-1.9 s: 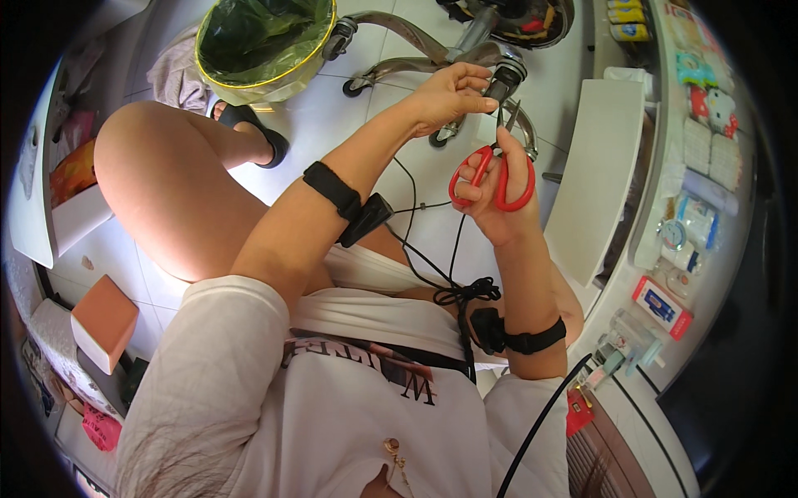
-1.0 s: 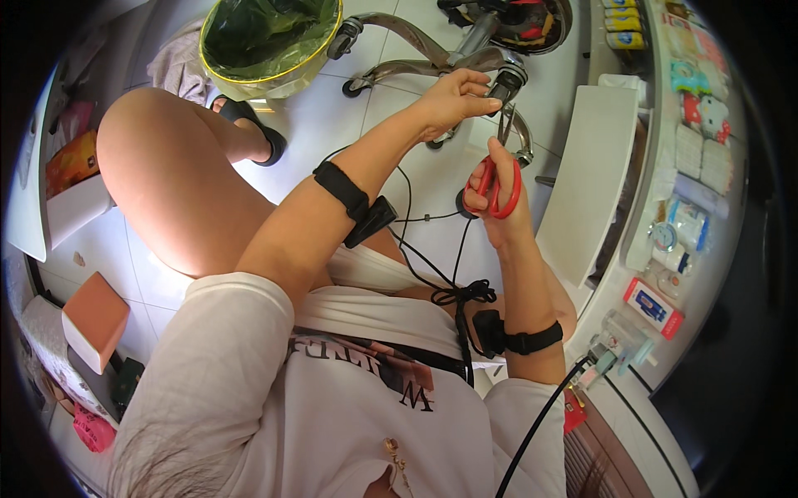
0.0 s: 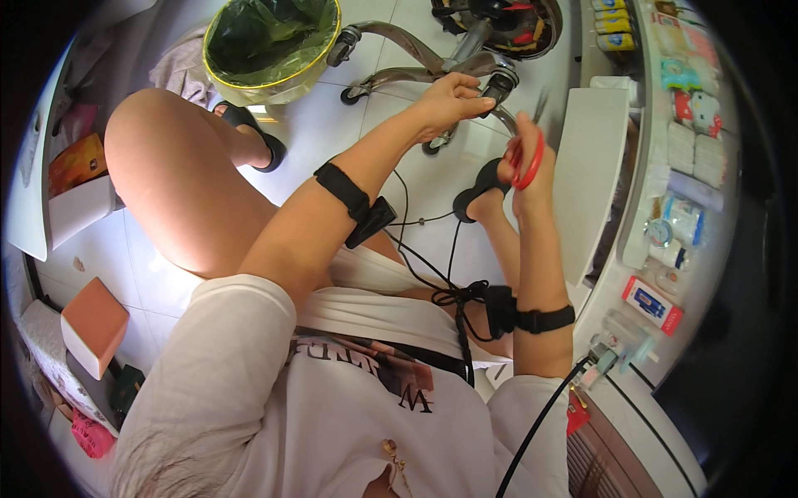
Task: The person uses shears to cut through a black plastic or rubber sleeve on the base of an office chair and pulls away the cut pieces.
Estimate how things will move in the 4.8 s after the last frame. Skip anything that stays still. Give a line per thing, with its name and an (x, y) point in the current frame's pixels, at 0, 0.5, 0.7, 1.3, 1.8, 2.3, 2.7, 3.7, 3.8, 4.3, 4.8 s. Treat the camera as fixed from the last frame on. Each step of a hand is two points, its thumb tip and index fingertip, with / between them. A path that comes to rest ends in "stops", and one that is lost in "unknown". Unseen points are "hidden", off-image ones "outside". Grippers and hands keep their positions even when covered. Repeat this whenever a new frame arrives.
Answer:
red-handled scissors: (531, 144) (493, 163) (490, 164) (485, 162) (490, 165) (507, 163) (516, 154) (494, 164) (494, 164) (494, 160) (493, 157)
left hand: (494, 103)/(479, 85) (496, 101)/(482, 90) (497, 103)/(482, 89) (499, 102)/(482, 89) (500, 94)/(497, 104) (497, 87)/(503, 105) (495, 86)/(499, 106) (499, 90)/(495, 105) (500, 90)/(495, 105) (499, 93)/(492, 101) (497, 97)/(494, 97)
right hand: (522, 114)/(516, 148) (478, 146)/(476, 182) (475, 145)/(481, 182) (470, 148)/(470, 185) (477, 156)/(491, 178) (490, 157)/(509, 173) (502, 138)/(510, 168) (480, 147)/(480, 181) (489, 143)/(479, 178) (503, 131)/(488, 168) (503, 126)/(484, 164)

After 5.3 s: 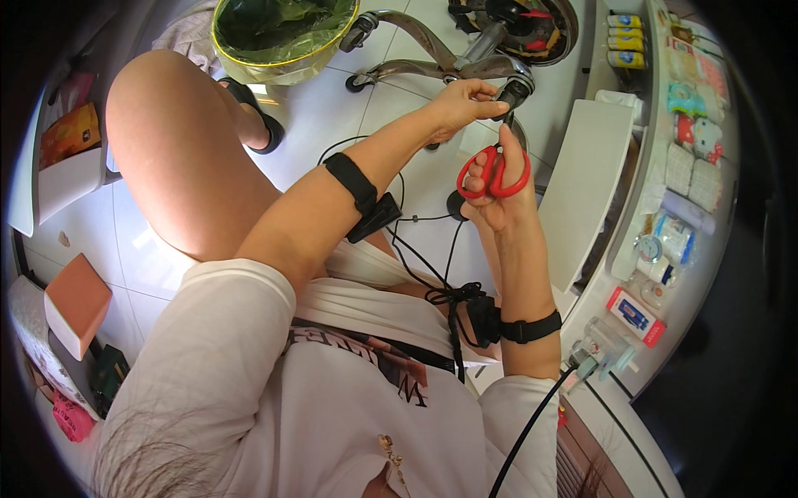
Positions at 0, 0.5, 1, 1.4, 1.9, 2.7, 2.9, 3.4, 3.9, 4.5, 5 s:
red-handled scissors: (497, 157) (488, 152) (520, 145) (497, 167) (502, 157) (519, 153) (529, 160) (521, 126) stops
left hand: (506, 108)/(499, 96) (511, 104)/(503, 101) (510, 104)/(506, 104) (509, 109)/(500, 95) (503, 112)/(496, 84) (504, 108)/(496, 88) (504, 111)/(497, 87) (500, 108)/(511, 86) (503, 106)/(508, 95) (497, 95)/(502, 93) (495, 100)/(497, 93)
right hand: (509, 125)/(486, 158) (490, 131)/(467, 161) (522, 119)/(501, 151) (501, 139)/(483, 174) (513, 120)/(490, 156) (517, 130)/(498, 161) (513, 141)/(507, 158) (492, 112)/(506, 112) stops

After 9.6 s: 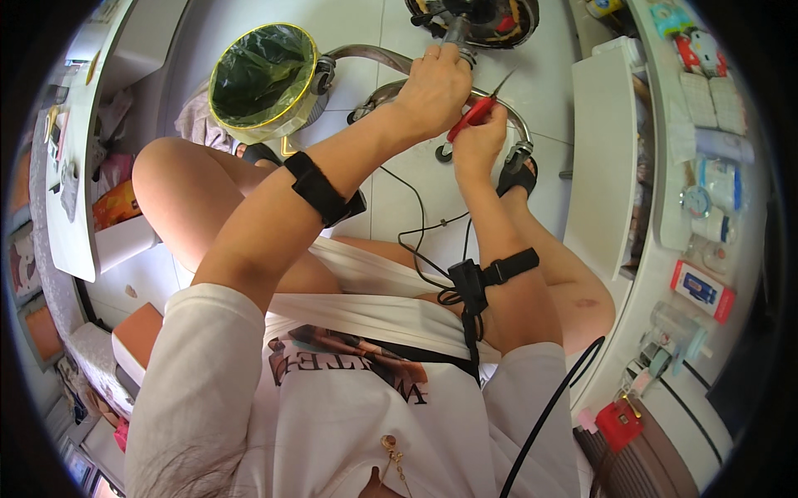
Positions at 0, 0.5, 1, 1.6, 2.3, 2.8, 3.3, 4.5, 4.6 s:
red-handled scissors: (483, 107) (483, 104) (482, 104) (485, 103) (484, 106) (486, 109) (496, 106) (517, 115) (517, 115)
left hand: (450, 96)/(454, 77) (451, 96)/(453, 75) (452, 91)/(451, 74) (450, 91)/(452, 74) (453, 95)/(452, 75) (439, 72)/(430, 71) (423, 73)/(420, 86) (271, 84)/(267, 86) (269, 82)/(265, 86)
right hand: (451, 112)/(474, 109) (456, 111)/(476, 106) (447, 110)/(477, 106) (455, 109)/(476, 101) (453, 111)/(476, 103) (453, 102)/(474, 101) (469, 101)/(479, 97) (492, 105)/(500, 106) (493, 106)/(501, 106)

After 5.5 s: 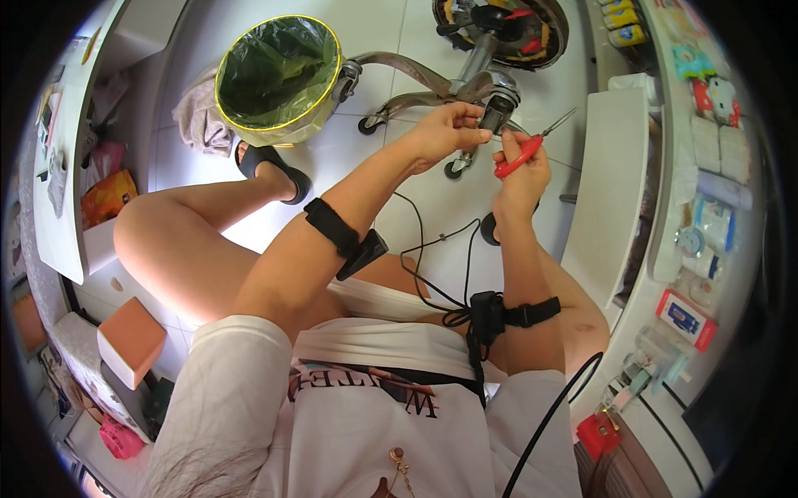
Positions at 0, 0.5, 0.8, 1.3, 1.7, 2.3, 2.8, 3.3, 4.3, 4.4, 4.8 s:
red-handled scissors: (532, 144) (519, 192) (514, 193) (507, 191) (501, 185) (492, 181) (500, 183) (502, 187) (514, 201) (513, 200) (510, 194)
left hand: (490, 134)/(489, 119) (488, 144)/(491, 117) (489, 149)/(496, 117) (497, 130)/(497, 118) (497, 136)/(491, 114) (499, 132)/(493, 111) (499, 130)/(490, 111) (500, 129)/(494, 116) (496, 117)/(505, 126) stops
right hand: (509, 133)/(511, 135) (519, 180)/(490, 202) (514, 181)/(484, 208) (505, 175)/(484, 206) (508, 158)/(484, 199) (492, 154)/(473, 190) (497, 163)/(485, 200) (483, 180)/(486, 200) (506, 191)/(501, 219) (512, 189)/(501, 220) (512, 181)/(493, 212)

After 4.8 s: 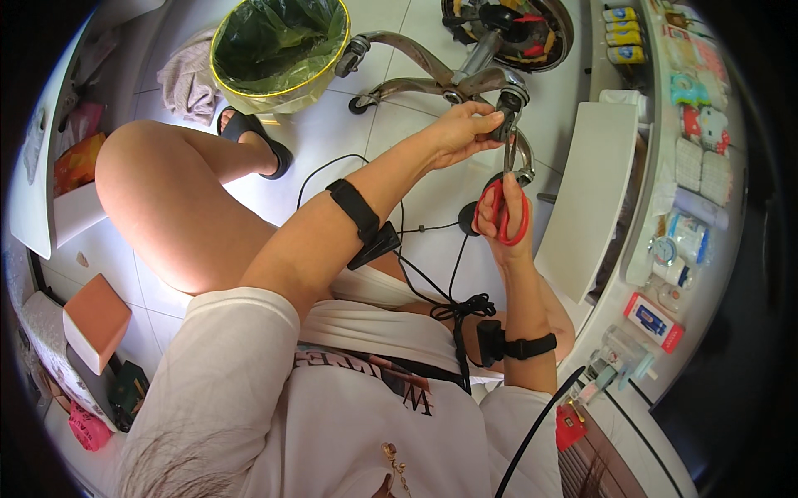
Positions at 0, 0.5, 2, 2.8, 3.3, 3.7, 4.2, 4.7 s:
red-handled scissors: (507, 187) (507, 184) (502, 184) (520, 183) (518, 180) (524, 182) (523, 177) (524, 174)
left hand: (502, 115)/(504, 117) (502, 119)/(489, 106) (508, 115)/(497, 114) (505, 128)/(489, 98) (461, 151)/(443, 110) (509, 136)/(486, 108) (510, 130)/(475, 89) (501, 133)/(478, 84)
right hand: (511, 174)/(490, 202) (512, 157)/(499, 199) (483, 173)/(491, 190) (521, 166)/(506, 189) (519, 162)/(503, 186) (525, 167)/(509, 192) (520, 160)/(506, 184) (517, 158)/(507, 179)

